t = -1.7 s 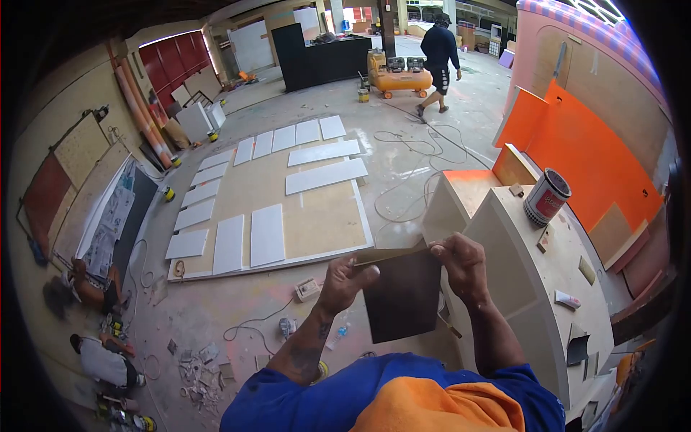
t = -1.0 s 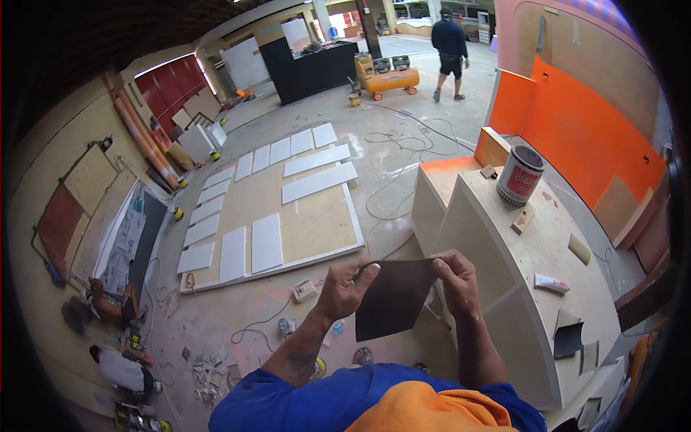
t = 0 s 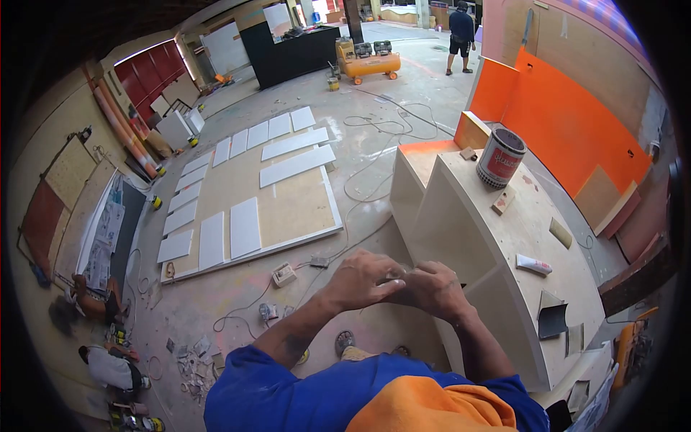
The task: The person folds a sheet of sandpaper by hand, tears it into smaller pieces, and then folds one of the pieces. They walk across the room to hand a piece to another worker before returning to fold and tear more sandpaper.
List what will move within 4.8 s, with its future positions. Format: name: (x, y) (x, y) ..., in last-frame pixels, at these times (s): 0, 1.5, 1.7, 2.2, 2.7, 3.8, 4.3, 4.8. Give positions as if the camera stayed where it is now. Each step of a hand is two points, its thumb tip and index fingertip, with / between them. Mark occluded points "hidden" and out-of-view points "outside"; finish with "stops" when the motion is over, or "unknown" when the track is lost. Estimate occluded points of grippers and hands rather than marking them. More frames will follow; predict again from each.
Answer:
large sandpaper sheet, black with yellow back: (397, 283) (486, 391) (487, 391) (435, 428) (427, 401) outside outside outside
left hand: (400, 283)/(399, 267) (492, 366)/(494, 364) (499, 368)/(502, 366) (454, 416)/(458, 415) (440, 392)/(444, 390) outside outside outside
right hand: (411, 284)/(410, 278) (494, 377)/(498, 379) (498, 384)/(500, 387) (448, 428)/(447, 431) (439, 404)/(441, 408) outside outside outside

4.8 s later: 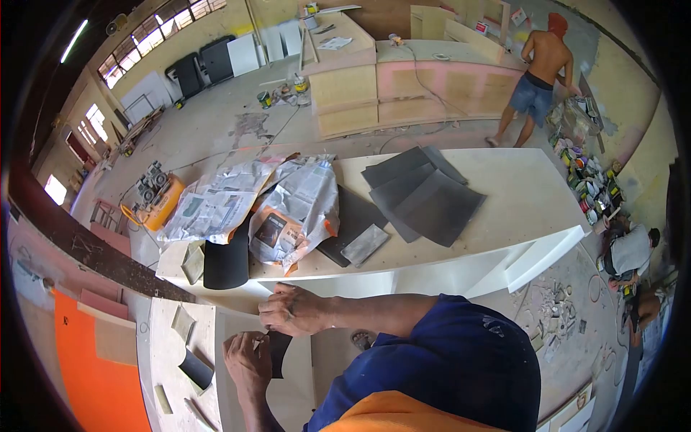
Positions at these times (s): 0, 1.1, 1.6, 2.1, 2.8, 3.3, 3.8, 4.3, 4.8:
large sandpaper sheet, black with yellow back: (279, 351) (259, 406) outside outside (248, 297) (319, 221) (312, 287) (326, 429) (286, 415)
left hand: (265, 344)/(259, 339) (274, 420)/(285, 415) outside outside outside outside outside outside/(339, 425) (294, 423)/(295, 416)
right hand: (275, 327)/(273, 324) (270, 390)/(267, 388) (281, 419)/(281, 413) (285, 431)/(284, 421) (257, 296)/(264, 286) (326, 213)/(335, 208) (331, 286)/(325, 272) (333, 414)/(328, 405) (338, 372)/(338, 359)

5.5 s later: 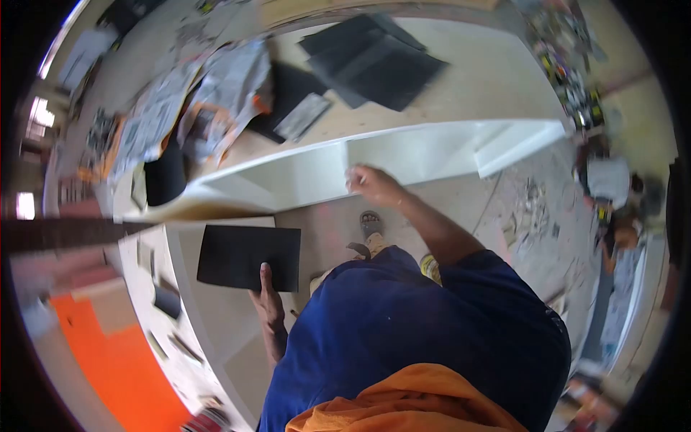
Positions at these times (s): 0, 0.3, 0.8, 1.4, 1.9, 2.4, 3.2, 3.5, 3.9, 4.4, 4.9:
large sandpaper sheet, black with yellow back: (249, 257) (345, 179) (440, 235) (498, 321) (510, 285) (567, 122) (599, 60) (585, 40) (570, 7) outside outside
left hand: (265, 265)/(263, 259) (352, 199)/(344, 193) (434, 249)/(431, 242) (489, 332)/(487, 324) (504, 302)/(504, 290) (569, 140)/(565, 133) (603, 67)/(595, 60) (590, 48)/(581, 41) (575, 13)/(568, 11) outside outside
right hand: (350, 186)/(351, 177) (437, 248)/(437, 248) (336, 344)/(343, 344) (394, 369)/(392, 366) (459, 345)/(455, 341) (525, 257)/(521, 256) (600, 174)/(597, 175) (598, 129)/(596, 128) (589, 69)/(588, 69) outside outside

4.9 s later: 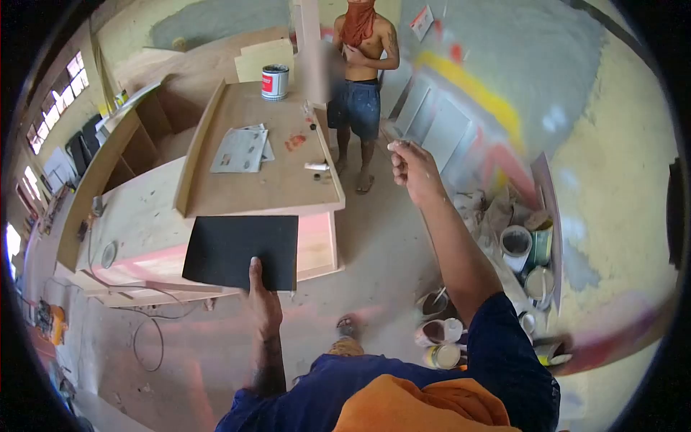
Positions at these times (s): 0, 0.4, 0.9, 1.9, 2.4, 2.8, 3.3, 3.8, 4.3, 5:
large sandpaper sheet, black with yellow back: (242, 252) (310, 137) (325, 105) (329, 89) (330, 90) (334, 91) (337, 84) (341, 79) (347, 81) (356, 82)
metal scraper blade: hidden hidden (357, 88) (360, 86) (362, 86) (355, 75) (358, 70) (361, 68) (374, 77) (365, 68)
left hand: (251, 260)/(251, 251) (318, 140)/(314, 144) (334, 107)/(331, 109) (342, 87)/(335, 94) (346, 89)/(341, 97) (351, 91)/(346, 101) (354, 84)/(346, 93) (349, 83)/(343, 87) (346, 83)/(342, 85) (358, 82)/(352, 85)
right hand: (397, 142)/(393, 149) (384, 88)/(383, 91) (365, 89)/(363, 89) (359, 81)/(355, 85) (359, 75)/(356, 82) (360, 66)/(357, 74) (359, 66)/(356, 74) (361, 69)/(360, 75) (366, 71)/(369, 77) (365, 59)/(364, 67)

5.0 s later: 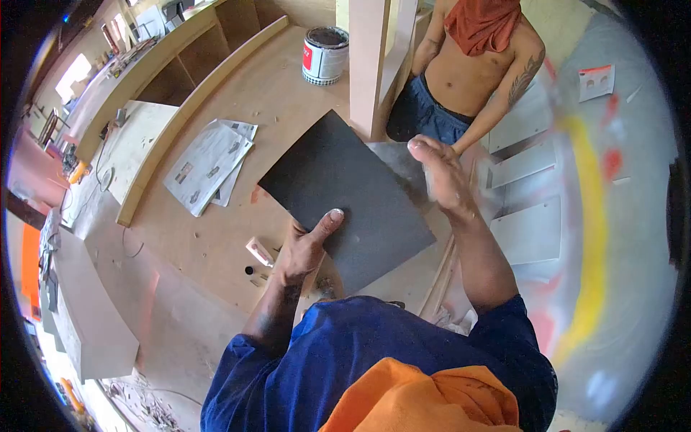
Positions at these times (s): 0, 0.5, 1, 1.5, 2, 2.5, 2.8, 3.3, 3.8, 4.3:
large sandpaper sheet, black with yellow back: (345, 201) (347, 208) (310, 195) (244, 174) (208, 224) (276, 238) (327, 243) (228, 311) (258, 365) (217, 342)
smaller black sandpaper piece: hidden hidden hidden hidden hidden hidden (391, 260) (414, 196) (277, 227) (221, 277)
metal scraper blade: (399, 167) (389, 152) (407, 108) (429, 110) (423, 100) hidden hidden hidden hidden hidden
left hand: (338, 212)/(340, 197) (338, 218)/(338, 200) (295, 199)/(298, 186) (236, 191)/(238, 183) (208, 246)/(212, 234) (280, 263)/(253, 247) (356, 267)/(341, 249) (233, 321)/(226, 311) (251, 377)/(241, 368) (199, 354)/(194, 337)
right hand: (415, 143)/(406, 159) (395, 126)/(397, 141) (446, 88)/(437, 96) (445, 115)/(442, 122) (436, 106)/(432, 110) (420, 124)/(409, 124) (381, 237)/(371, 215) (430, 194)/(422, 181) (291, 225)/(288, 220) (251, 334)/(210, 316)

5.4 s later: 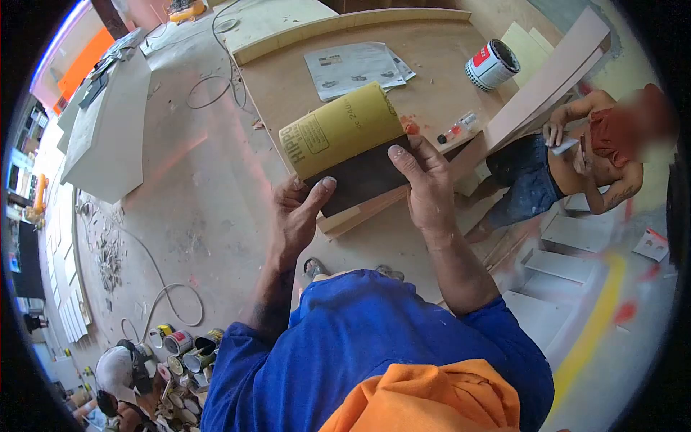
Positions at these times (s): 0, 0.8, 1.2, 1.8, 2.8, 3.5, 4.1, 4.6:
large sandpaper sheet, black with yellow back: (348, 149) (351, 152) (351, 152) (360, 153) (419, 140) (440, 143) (410, 125) (411, 139)
left hand: (329, 182)/(333, 163) (347, 179)/(352, 169) (343, 178)/(347, 173) (352, 176)/(354, 165) (399, 153)/(404, 153) (423, 149)/(428, 157) (412, 140)/(415, 134) (397, 150)/(401, 145)
right hand: (397, 146)/(388, 139) (401, 150)/(391, 143) (402, 148)/(394, 145) (409, 153)/(401, 151) (422, 187)/(417, 196) (431, 193)/(420, 198) (406, 187)/(405, 188) (462, 159)/(449, 166)

